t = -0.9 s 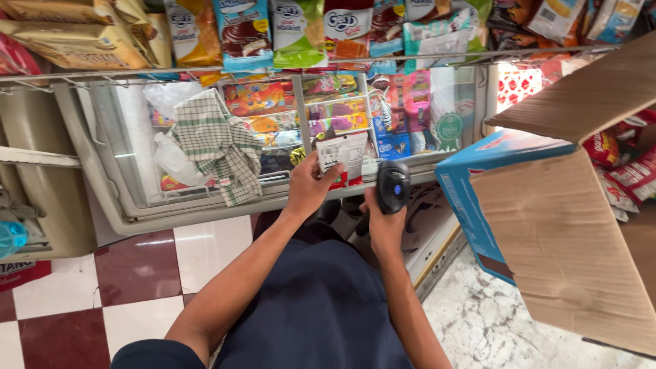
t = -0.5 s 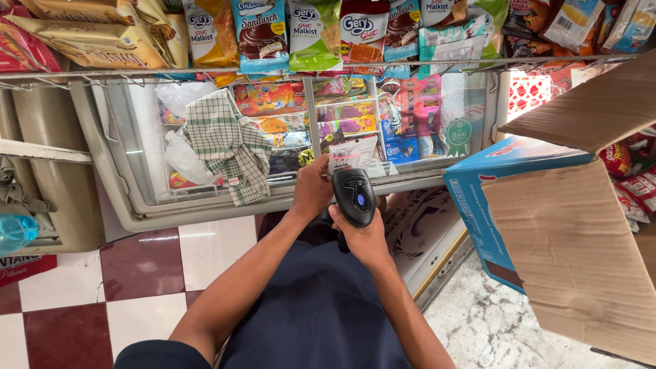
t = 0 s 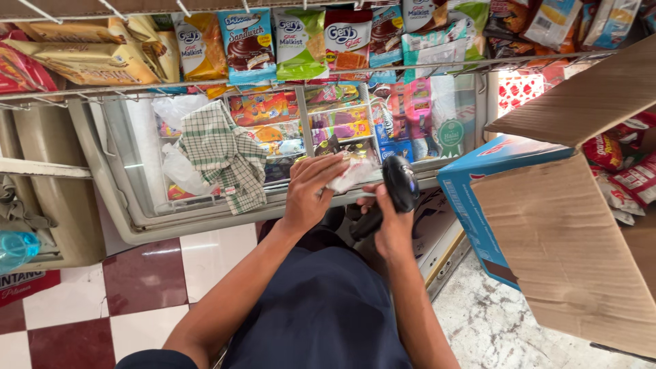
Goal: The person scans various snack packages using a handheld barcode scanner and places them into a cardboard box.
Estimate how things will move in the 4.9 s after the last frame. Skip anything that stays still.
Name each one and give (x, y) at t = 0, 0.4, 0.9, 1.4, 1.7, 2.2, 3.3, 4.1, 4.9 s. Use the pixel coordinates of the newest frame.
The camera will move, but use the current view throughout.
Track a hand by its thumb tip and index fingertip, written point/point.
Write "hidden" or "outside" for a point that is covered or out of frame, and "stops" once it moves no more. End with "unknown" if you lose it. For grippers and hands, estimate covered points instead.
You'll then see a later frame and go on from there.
black handheld barcode scanner: (398, 186) (421, 180) (484, 173) (552, 58) outside outside (543, 73) (591, 276) (500, 180)
red and white Garuda Pilus snack packet: (351, 174) (361, 173) (419, 104) outside outside outside outside stops
left hand: (336, 182)/(344, 165) (344, 186)/(348, 165) (405, 144)/(418, 117) (499, 4)/outside outside outside (492, 45)/(504, 31) (604, 240)/(566, 221) (556, 215)/(546, 207)
right hand: (379, 189)/(376, 186) (385, 185)/(400, 175) (433, 156)/(462, 143) (490, 52)/(511, 51) (504, 14)/outside (485, 21)/outside (507, 108)/(588, 34) (612, 300)/(612, 261) (512, 208)/(512, 204)

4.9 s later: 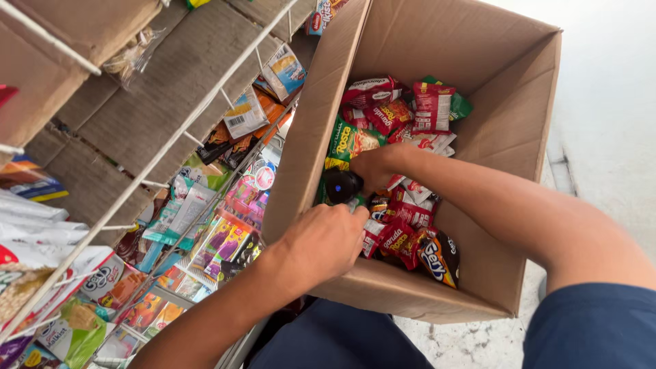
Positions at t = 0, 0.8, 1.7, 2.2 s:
black handheld barcode scanner: (342, 186) (359, 118) (349, 139) (356, 140)
green and yellow Rosta snack packet: (354, 144) (355, 155) (354, 174) (379, 190)
left hand: (359, 231)/(351, 227) (374, 240)/(361, 220) (376, 240)/(373, 211) (365, 221)/(379, 170)
right hand: (369, 199)/(369, 190) (372, 139)/(371, 123) (360, 157)/(364, 152) (378, 171)/(374, 163)

